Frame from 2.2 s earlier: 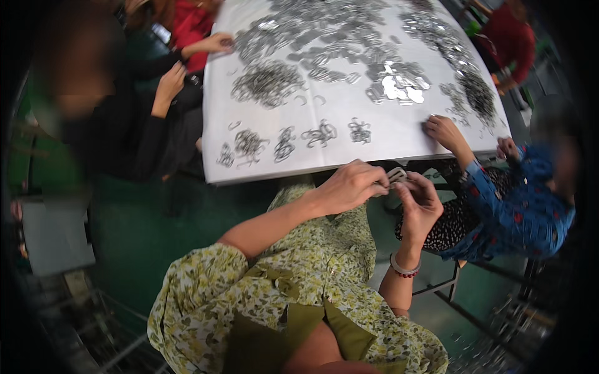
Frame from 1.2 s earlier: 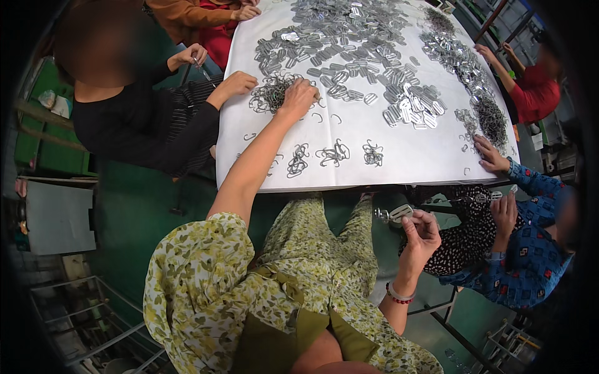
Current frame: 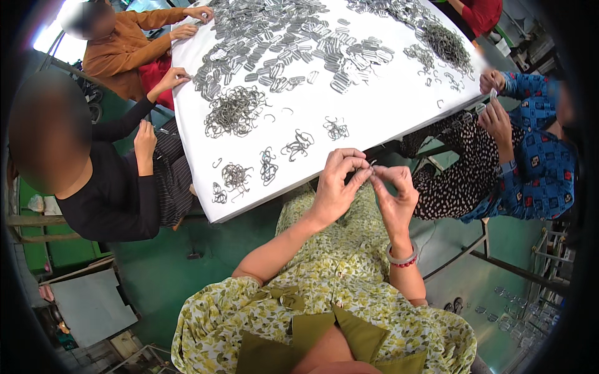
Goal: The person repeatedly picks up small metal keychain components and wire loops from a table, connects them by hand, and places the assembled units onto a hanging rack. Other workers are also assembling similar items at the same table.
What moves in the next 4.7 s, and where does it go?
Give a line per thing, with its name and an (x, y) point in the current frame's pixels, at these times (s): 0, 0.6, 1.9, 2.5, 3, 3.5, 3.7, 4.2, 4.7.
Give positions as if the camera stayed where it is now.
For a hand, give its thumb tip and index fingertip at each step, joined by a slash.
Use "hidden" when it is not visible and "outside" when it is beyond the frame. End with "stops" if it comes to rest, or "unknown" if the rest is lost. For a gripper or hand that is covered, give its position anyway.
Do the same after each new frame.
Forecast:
chain of metal buckles and wire hooks: (371, 169) (370, 181) (372, 174) (376, 173) (369, 177) (367, 170) (354, 168) (331, 170) (376, 154)
flat slotted metal buckle: hidden (361, 72) (383, 169) (383, 168) (373, 173) hidden hidden hidden hidden
flat slotted metal buckle: hidden hidden hidden hidden hidden hidden hidden (349, 73) (383, 142)
curved wire hook: hidden hidden hidden hidden (367, 167) (371, 163) (362, 162) (347, 157) hidden
left hand: (367, 172)/(364, 167) (364, 185)/(364, 180) (263, 124)/(258, 126) (237, 118)/(235, 118) (358, 176)/(357, 170) (359, 171)/(358, 167) (350, 171)/(349, 168) (343, 170)/(339, 162) (370, 164)/(366, 158)
right hand: (373, 179)/(376, 170) (360, 76)/(359, 69) (385, 171)/(388, 167) (390, 169)/(391, 167) (380, 177)/(380, 176) (373, 171)/(375, 168) (361, 112)/(361, 110) (347, 83)/(349, 83) (388, 149)/(394, 136)

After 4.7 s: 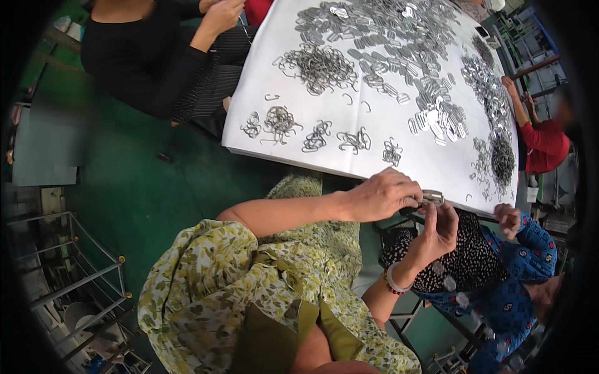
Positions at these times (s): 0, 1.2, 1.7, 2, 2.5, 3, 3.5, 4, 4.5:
chain of metal buckles and wire hooks: (421, 201) (392, 209) (396, 213) (390, 215) (394, 214) (396, 209) (396, 209) (401, 207) (403, 209)
flat slotted metal buckle: (431, 197) (409, 209) (404, 213) (402, 217) (402, 215) (404, 210) (400, 206) hidden hidden
left hand: (413, 205)/(414, 198) (320, 78)/(326, 75) (357, 97)/(355, 95) (333, 64)/(329, 58) (322, 81)/(319, 79) (320, 76)/(319, 74) (394, 203)/(397, 197) (400, 211)/(405, 205) (399, 215)/(402, 208)
right hand: (431, 204)/(441, 199) (410, 216)/(416, 213) (404, 221)/(413, 219) (403, 225)/(412, 223) (401, 224)/(410, 222) (403, 219)/(414, 214) (397, 214)/(405, 211) (400, 214)/(414, 204) (411, 129)/(412, 127)

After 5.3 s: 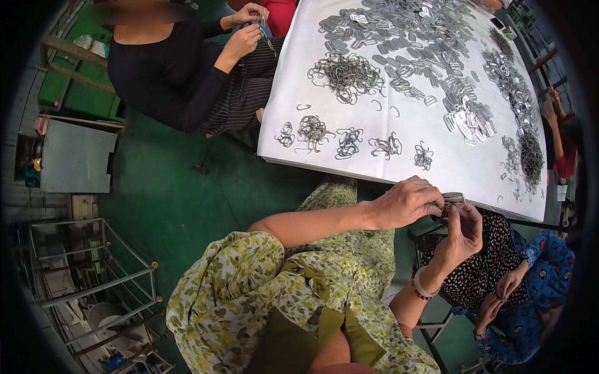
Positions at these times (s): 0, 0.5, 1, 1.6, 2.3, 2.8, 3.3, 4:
chain of metal buckles and wire hooks: (444, 205) (415, 208) (424, 208) (434, 181) (423, 166) (423, 223) (431, 227) (445, 201)
flat slotted metal buckle: (453, 199) (437, 209) (433, 211) (435, 182) hidden hidden hidden hidden
flat slotted metal buckle: hidden hidden hidden hidden hidden hidden (455, 116) (451, 197)
left hand: (438, 214)/(437, 205) (329, 144)/(325, 140) (301, 129)/(304, 123) (424, 173)/(426, 169) (423, 156)/(425, 156) (416, 227)/(421, 223) (424, 228)/(428, 223) (440, 206)/(438, 199)
right hand: (453, 209)/(463, 204) (435, 217)/(445, 213) (429, 218)/(441, 213) (435, 197)/(439, 194) (470, 196)/(474, 190) (469, 184)/(470, 177) (449, 126)/(448, 122) (450, 207)/(461, 201)

